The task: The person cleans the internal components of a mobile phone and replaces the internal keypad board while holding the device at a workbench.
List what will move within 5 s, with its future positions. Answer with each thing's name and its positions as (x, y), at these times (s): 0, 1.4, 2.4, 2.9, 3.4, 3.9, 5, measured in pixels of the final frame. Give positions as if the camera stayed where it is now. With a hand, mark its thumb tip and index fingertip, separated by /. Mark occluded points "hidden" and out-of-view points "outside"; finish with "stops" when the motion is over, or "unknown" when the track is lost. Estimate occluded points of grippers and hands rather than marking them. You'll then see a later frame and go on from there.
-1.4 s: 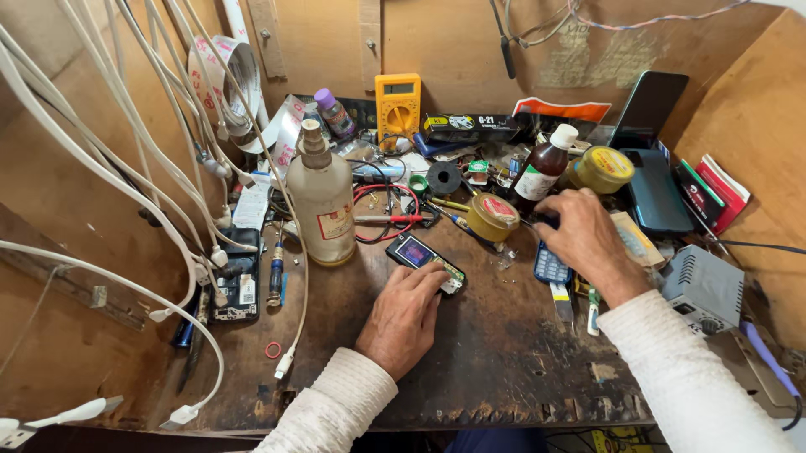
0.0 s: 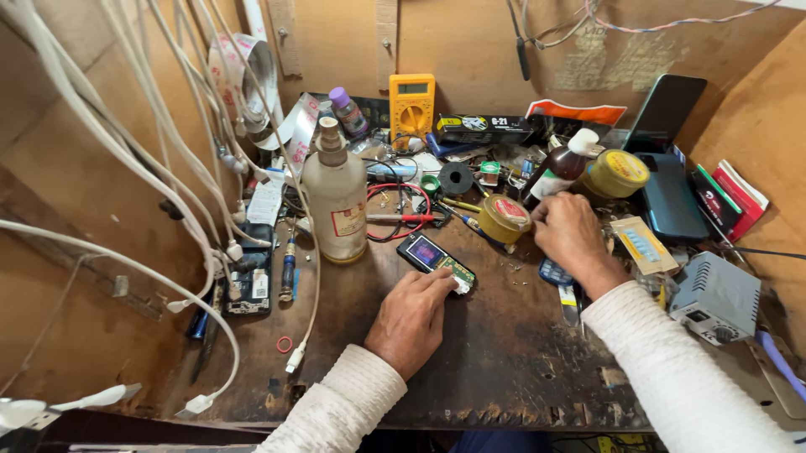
metal tweezers: (529, 228) (470, 253) (465, 259) stops
right hand: (531, 223)/(535, 219) (478, 257)/(471, 254) (475, 264)/(472, 261) stops

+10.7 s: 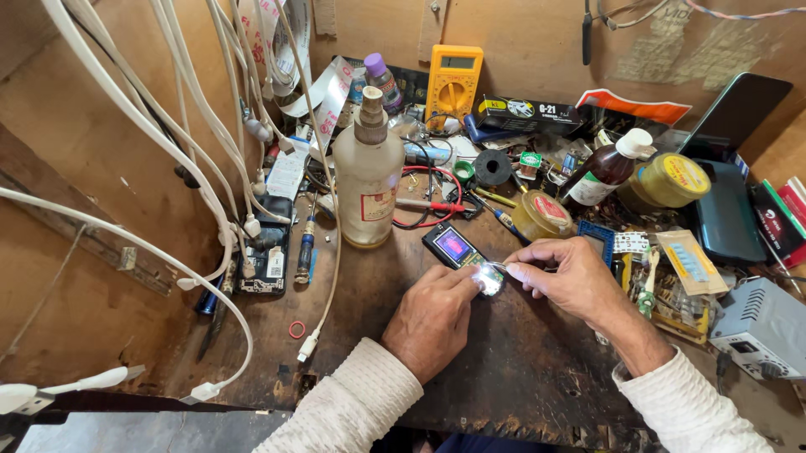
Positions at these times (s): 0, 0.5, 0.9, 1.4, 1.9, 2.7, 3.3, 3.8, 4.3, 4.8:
metal tweezers: (500, 264) (499, 259) (496, 260) (495, 260) (495, 260) (499, 257) (526, 266) (545, 275) hidden hidden
left hand: (464, 303)/(479, 284) (465, 304)/(479, 287) (465, 304)/(478, 288) (464, 302)/(477, 288) (464, 303)/(477, 286) (465, 301)/(476, 287) (464, 305)/(485, 270) (462, 296)/(470, 240) (458, 293)/(467, 246) (452, 281)/(468, 227)
right hand: (511, 270)/(507, 266) (509, 263)/(506, 261) (507, 264)/(502, 262) (504, 264)/(501, 262) (505, 265)/(500, 263) (510, 262)/(505, 261) (533, 271)/(534, 259) (524, 268)/(527, 256) (492, 277)/(495, 270) (487, 277)/(496, 269)

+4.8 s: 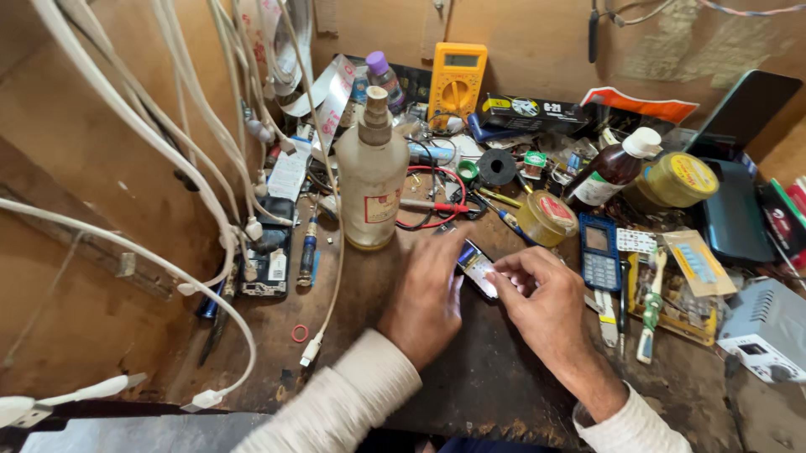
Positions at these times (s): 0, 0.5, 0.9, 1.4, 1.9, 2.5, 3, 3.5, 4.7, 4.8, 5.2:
white keypad dome sheet: (485, 276) (482, 274) (488, 274) (515, 268) (495, 270) (485, 268) stops
left hand: (453, 279)/(469, 225) (452, 270)/(483, 218) (452, 270)/(483, 212) (451, 270)/(481, 211) (443, 279)/(447, 265) (456, 318)/(466, 278) (458, 298)/(424, 234) (472, 349)/(477, 284) (468, 358)/(477, 297) stops
right hand: (489, 275)/(498, 267) (491, 275)/(498, 267) (492, 280)/(502, 275) (523, 264)/(521, 256) (509, 264)/(506, 264) (492, 257)/(495, 263) (492, 259)/(495, 263) (498, 257)/(498, 259) (496, 267)/(496, 265) stops

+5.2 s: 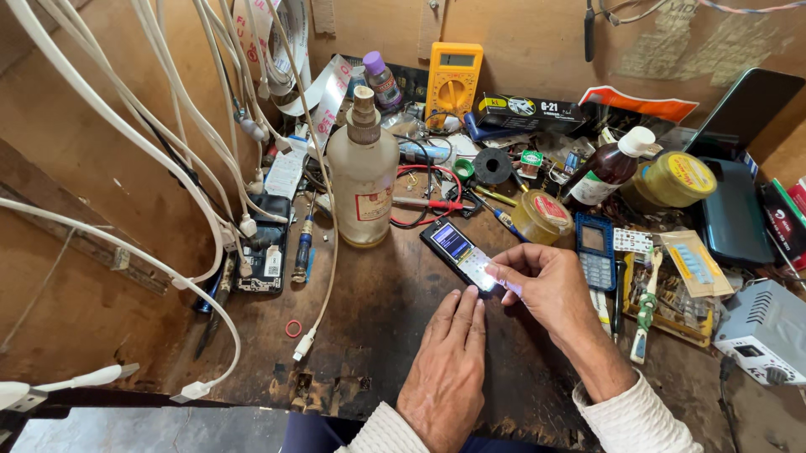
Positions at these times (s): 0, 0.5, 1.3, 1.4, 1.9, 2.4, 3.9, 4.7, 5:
left hand: (466, 362)/(473, 300) (464, 366)/(472, 301) (465, 367)/(474, 299) (466, 365)/(476, 295) (468, 356)/(476, 284) stops

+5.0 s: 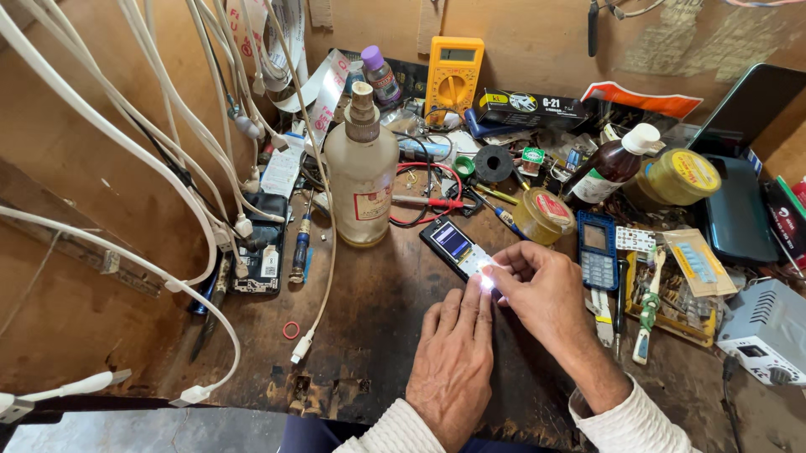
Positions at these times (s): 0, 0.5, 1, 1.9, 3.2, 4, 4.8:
left hand: (477, 351)/(478, 283) (479, 350)/(478, 286) (478, 349)/(478, 287) (477, 351)/(479, 288) (465, 327)/(478, 274) (465, 331)/(488, 273) (464, 333)/(484, 277)
right hand: (488, 267)/(494, 263) (487, 255)/(498, 266) (489, 256)/(498, 266) (489, 257)/(498, 266) (496, 261)/(515, 273) (531, 310)/(497, 264) (516, 300)/(483, 250)

